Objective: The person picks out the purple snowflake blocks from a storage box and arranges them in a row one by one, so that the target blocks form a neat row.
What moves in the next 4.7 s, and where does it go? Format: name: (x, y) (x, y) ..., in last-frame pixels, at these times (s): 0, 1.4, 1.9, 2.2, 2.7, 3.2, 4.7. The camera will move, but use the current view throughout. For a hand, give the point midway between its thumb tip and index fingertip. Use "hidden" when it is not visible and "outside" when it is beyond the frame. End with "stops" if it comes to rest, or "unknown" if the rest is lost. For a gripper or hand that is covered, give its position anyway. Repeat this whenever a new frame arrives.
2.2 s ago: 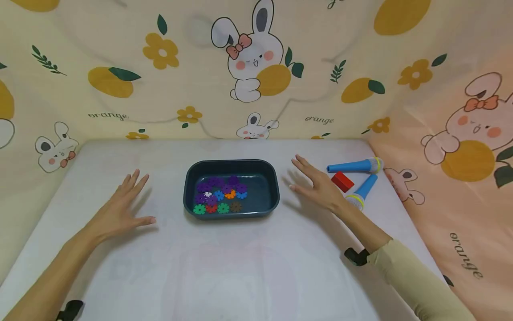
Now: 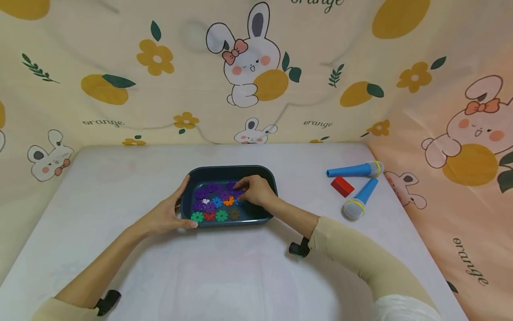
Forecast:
purple snowflake block: (238, 193) (238, 173) (243, 157) (245, 149) (241, 146) (235, 151) (235, 151)
right hand: (241, 194) (239, 173) (246, 157) (249, 148) (245, 145) (239, 151) (241, 153)

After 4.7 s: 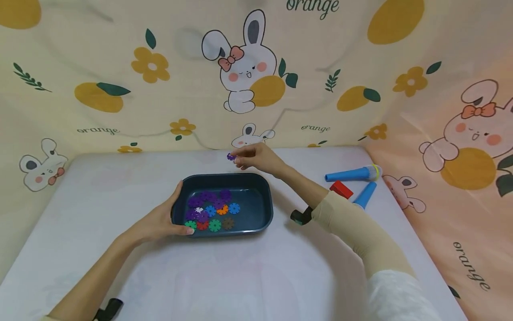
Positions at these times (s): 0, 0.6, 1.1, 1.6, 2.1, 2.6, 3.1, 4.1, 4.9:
purple snowflake block: (225, 194) (225, 194) (225, 194) (225, 194) (222, 200) (219, 198) (225, 174) (242, 150) (241, 155)
right hand: (239, 159) (234, 180) (230, 190) (227, 194) (223, 201) (222, 197) (227, 171) (246, 148) (246, 154)

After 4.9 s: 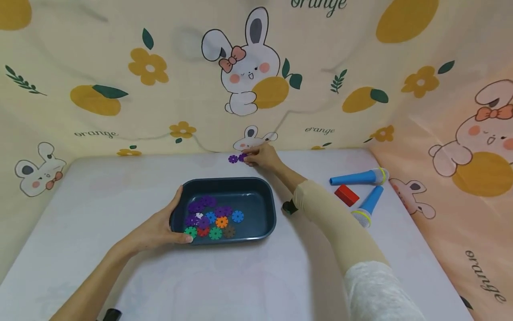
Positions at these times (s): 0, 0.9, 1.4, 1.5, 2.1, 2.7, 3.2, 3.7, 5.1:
purple snowflake block: (220, 212) (220, 212) (220, 212) (220, 212) (220, 212) (220, 212) (220, 202) (235, 171) (253, 158)
right hand: (248, 156) (247, 158) (231, 182) (227, 187) (221, 210) (223, 215) (223, 201) (238, 170) (258, 156)

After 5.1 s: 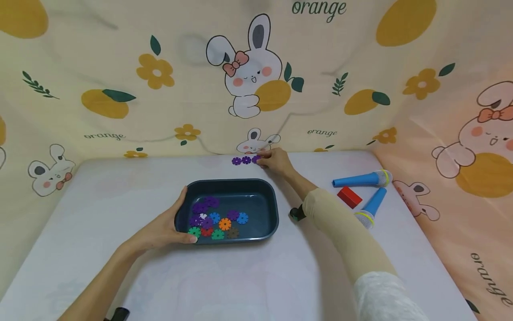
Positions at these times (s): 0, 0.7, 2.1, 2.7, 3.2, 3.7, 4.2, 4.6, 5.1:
purple snowflake block: (232, 215) (232, 215) (232, 215) (233, 213) (229, 206) (237, 179) (257, 158) (264, 155) (266, 159)
right hand: (261, 157) (262, 157) (234, 206) (235, 215) (230, 205) (239, 180) (258, 159) (269, 155) (271, 157)

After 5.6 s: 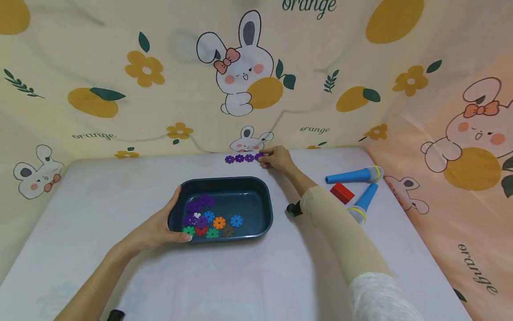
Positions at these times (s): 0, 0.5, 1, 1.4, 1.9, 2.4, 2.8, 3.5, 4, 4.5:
purple snowflake block: (201, 222) (201, 222) (201, 222) (201, 222) (201, 222) (201, 222) (202, 219) (202, 202) (226, 170) (249, 154)
right hand: (264, 155) (260, 153) (241, 162) (223, 182) (210, 206) (206, 220) (206, 222) (208, 199) (231, 165) (255, 152)

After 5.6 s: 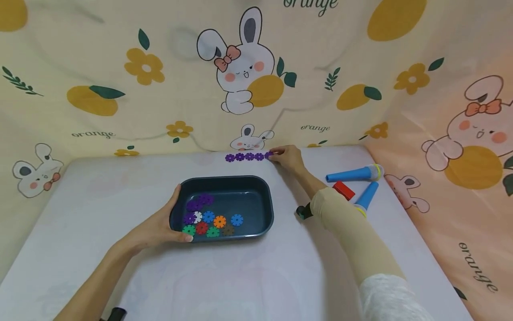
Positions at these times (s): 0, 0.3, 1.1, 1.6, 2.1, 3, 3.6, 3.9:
purple snowflake block: (208, 199) (208, 199) (208, 199) (208, 199) (208, 199) (203, 203) (196, 203) (200, 199)
right hand: (275, 155) (274, 155) (248, 156) (228, 177) (212, 192) (204, 204) (202, 201) (205, 196)

